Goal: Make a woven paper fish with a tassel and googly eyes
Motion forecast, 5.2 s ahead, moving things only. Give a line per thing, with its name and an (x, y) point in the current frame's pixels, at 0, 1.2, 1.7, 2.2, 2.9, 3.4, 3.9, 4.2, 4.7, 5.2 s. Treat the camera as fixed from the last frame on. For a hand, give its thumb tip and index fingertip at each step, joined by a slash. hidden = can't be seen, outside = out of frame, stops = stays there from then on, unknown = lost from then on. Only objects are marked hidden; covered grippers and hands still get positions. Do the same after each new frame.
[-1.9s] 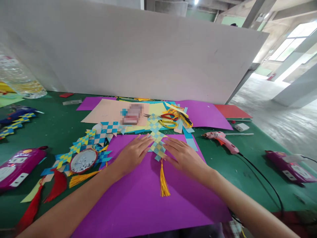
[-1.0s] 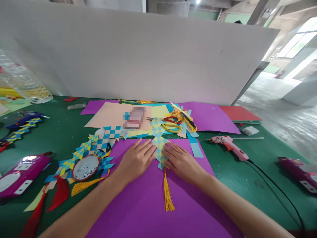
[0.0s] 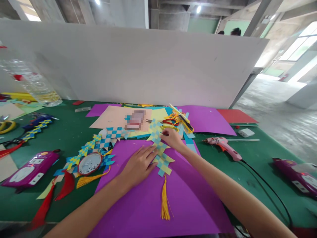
pale yellow and blue woven fish chain with tassel: (160, 148) (172, 165) stops
round lid of googly eyes: (90, 163) (90, 163) (90, 163) (90, 163) (90, 163) (93, 161) (86, 163) (82, 163) (150, 163) (141, 153)
left hand: (157, 162)/(159, 152) (179, 178)/(181, 155) (176, 178)/(181, 157) (179, 192)/(185, 164) (165, 158)/(169, 153) (103, 157)/(99, 152) unknown
right hand: (160, 136)/(161, 136) (189, 185)/(182, 184) (189, 227)/(186, 224) (189, 218)/(179, 201) (184, 197)/(177, 191) (200, 179)/(194, 177) (215, 185)/(207, 182) (215, 186)/(208, 183) (214, 185)/(206, 182) (208, 183)/(201, 181)

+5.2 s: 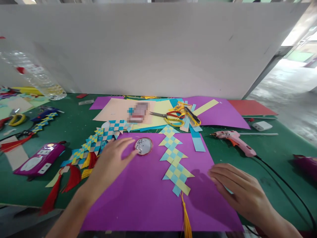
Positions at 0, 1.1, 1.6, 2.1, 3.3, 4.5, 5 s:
yellow tassel: (87, 173) (87, 173) (97, 170) (80, 180) (87, 192) stops
yellow tassel: (86, 161) (86, 161) (86, 161) (86, 161) (86, 161) (86, 161) (89, 150)
bunch of woven fish chains with red tassels: (95, 140) (95, 140) (95, 140) (95, 140) (91, 142) hidden (87, 135)
left hand: (138, 152)/(136, 141) (92, 157)/(97, 150) (101, 167)/(106, 165) (84, 169)/(89, 161) (104, 131)/(97, 120) unknown

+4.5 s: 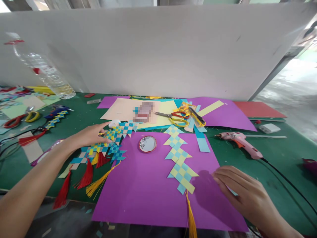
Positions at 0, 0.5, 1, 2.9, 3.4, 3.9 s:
yellow tassel: (95, 159) (99, 148) (102, 136) (101, 124) (97, 131) (70, 152)
bunch of woven fish chains with red tassels: hidden (97, 132) (95, 121) (97, 112) (96, 120) (100, 145)
dark blue woven fish chain: (116, 153) (116, 153) (116, 153) (96, 158) (101, 152) (101, 152)
right hand: (219, 181)/(213, 178) (219, 181)/(214, 178) (218, 180)/(214, 178) (93, 205)/(96, 179) (88, 208)/(88, 179) (99, 213)/(94, 187)

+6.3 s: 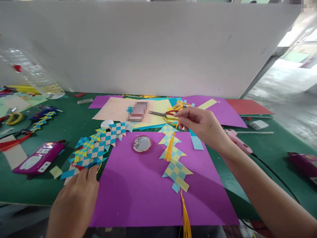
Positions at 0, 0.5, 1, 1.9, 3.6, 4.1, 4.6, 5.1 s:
pale yellow and blue woven fish chain with tassel: (174, 157) (174, 157) (174, 157) (174, 157) (174, 157) (174, 157) (174, 157) (176, 170)
round lid of googly eyes: (142, 144) (142, 144) (142, 144) (150, 146) stops
yellow tassel: (93, 195) (109, 191) stops
yellow tassel: (169, 149) (172, 146) (175, 117) hidden hidden hidden hidden hidden
right hand: (180, 119)/(175, 119) (180, 118)/(176, 118) (176, 89)/(173, 89) (172, 131)/(167, 131) unknown

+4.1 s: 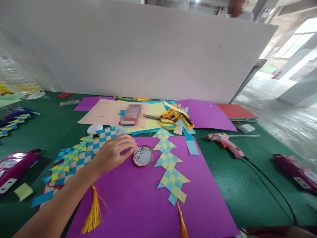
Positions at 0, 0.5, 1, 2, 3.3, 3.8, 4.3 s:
pale yellow and blue woven fish chain with tassel: (168, 163) (168, 163) (173, 178) (173, 182) (175, 175) stops
pink hot glue gun: (225, 141) (225, 141) (225, 141) (223, 140) (188, 131) stops
left hand: (135, 148)/(137, 148) (139, 152)/(142, 153) (140, 152)/(142, 151) (144, 169)/(147, 143) (176, 194)/(173, 165) stops

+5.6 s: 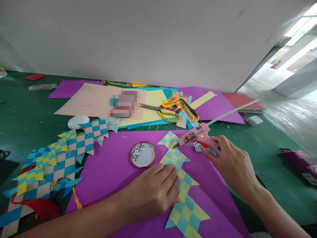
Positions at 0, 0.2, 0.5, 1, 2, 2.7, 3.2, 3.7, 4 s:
pink hot glue gun: (202, 136) (201, 136) (202, 137) (205, 134) (208, 149) (209, 150) (220, 149) (217, 169) (218, 169)
left hand: (180, 197)/(179, 179) (180, 196)/(179, 179) (180, 197)/(179, 178) (181, 196)/(179, 179) (183, 209)/(181, 192) (181, 206)/(173, 201) (180, 205)/(174, 201) stops
right hand: (201, 146)/(210, 142) (202, 147)/(210, 142) (203, 147)/(211, 142) (203, 144)/(214, 138) (211, 162)/(219, 153) (214, 163)/(220, 155) (220, 166)/(231, 157) (225, 186)/(228, 170) (226, 187)/(228, 171)

